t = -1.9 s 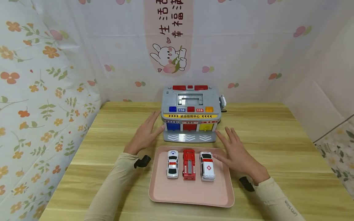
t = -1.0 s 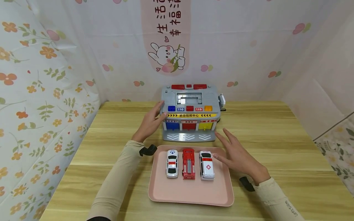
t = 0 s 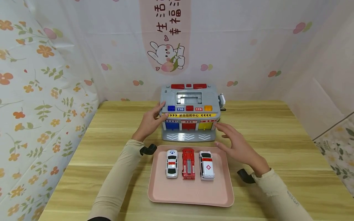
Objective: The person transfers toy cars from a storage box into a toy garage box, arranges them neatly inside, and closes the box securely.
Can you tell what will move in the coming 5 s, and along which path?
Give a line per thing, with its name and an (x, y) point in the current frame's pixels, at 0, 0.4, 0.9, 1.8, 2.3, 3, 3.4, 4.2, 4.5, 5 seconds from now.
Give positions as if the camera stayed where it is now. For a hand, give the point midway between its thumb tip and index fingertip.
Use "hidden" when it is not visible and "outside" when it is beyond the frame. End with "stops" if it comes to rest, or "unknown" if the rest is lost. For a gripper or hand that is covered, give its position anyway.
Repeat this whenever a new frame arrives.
right hand: (217, 134) (217, 120) (211, 112) (211, 113) (212, 113) (213, 114) (214, 115) (216, 123) (216, 127) (216, 133)

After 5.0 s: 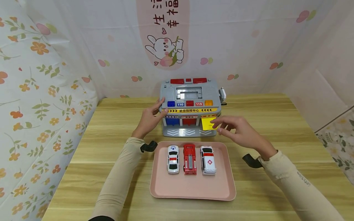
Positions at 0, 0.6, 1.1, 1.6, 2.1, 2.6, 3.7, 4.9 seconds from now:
white toy ambulance: (208, 160) (208, 160) (208, 160) (208, 160) (208, 160) (208, 160) (207, 160) (212, 143)
right hand: (217, 128) (215, 136) (213, 143) (210, 151) (210, 156) (209, 163) (209, 169) (214, 153)

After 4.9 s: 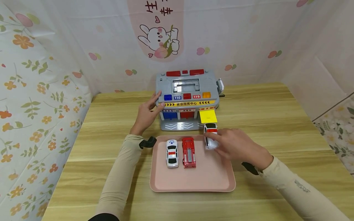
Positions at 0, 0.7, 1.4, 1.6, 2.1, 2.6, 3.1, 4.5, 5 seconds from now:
white toy ambulance: (211, 136) (211, 136) (211, 135) (210, 135) (206, 142) (205, 142) (207, 139) (212, 128) (210, 127)
right hand: (213, 145) (212, 143) (210, 139) (209, 136) (211, 136) (209, 139) (210, 135) (218, 121) (215, 120)

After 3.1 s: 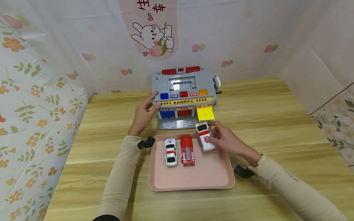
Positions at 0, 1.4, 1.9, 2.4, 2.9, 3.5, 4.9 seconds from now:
white toy ambulance: (205, 136) (210, 125) (207, 125) (208, 123) (206, 122) (202, 122) hidden
right hand: (208, 132) (216, 118) (212, 117) (214, 116) (212, 118) (211, 120) (214, 109)

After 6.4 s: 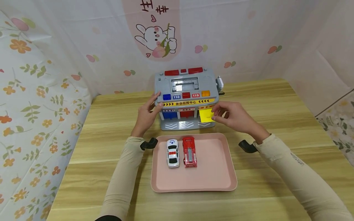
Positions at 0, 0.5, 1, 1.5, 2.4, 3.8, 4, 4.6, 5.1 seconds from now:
right hand: (215, 117) (210, 121) (208, 121) (207, 119) (206, 116) (204, 122) (201, 119) (189, 100) (188, 99)

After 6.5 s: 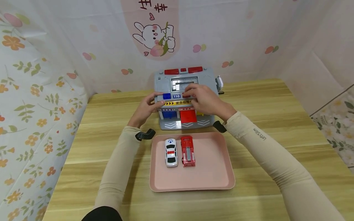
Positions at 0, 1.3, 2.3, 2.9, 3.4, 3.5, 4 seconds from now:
right hand: (189, 98) (193, 111) (189, 149) (189, 155) stops

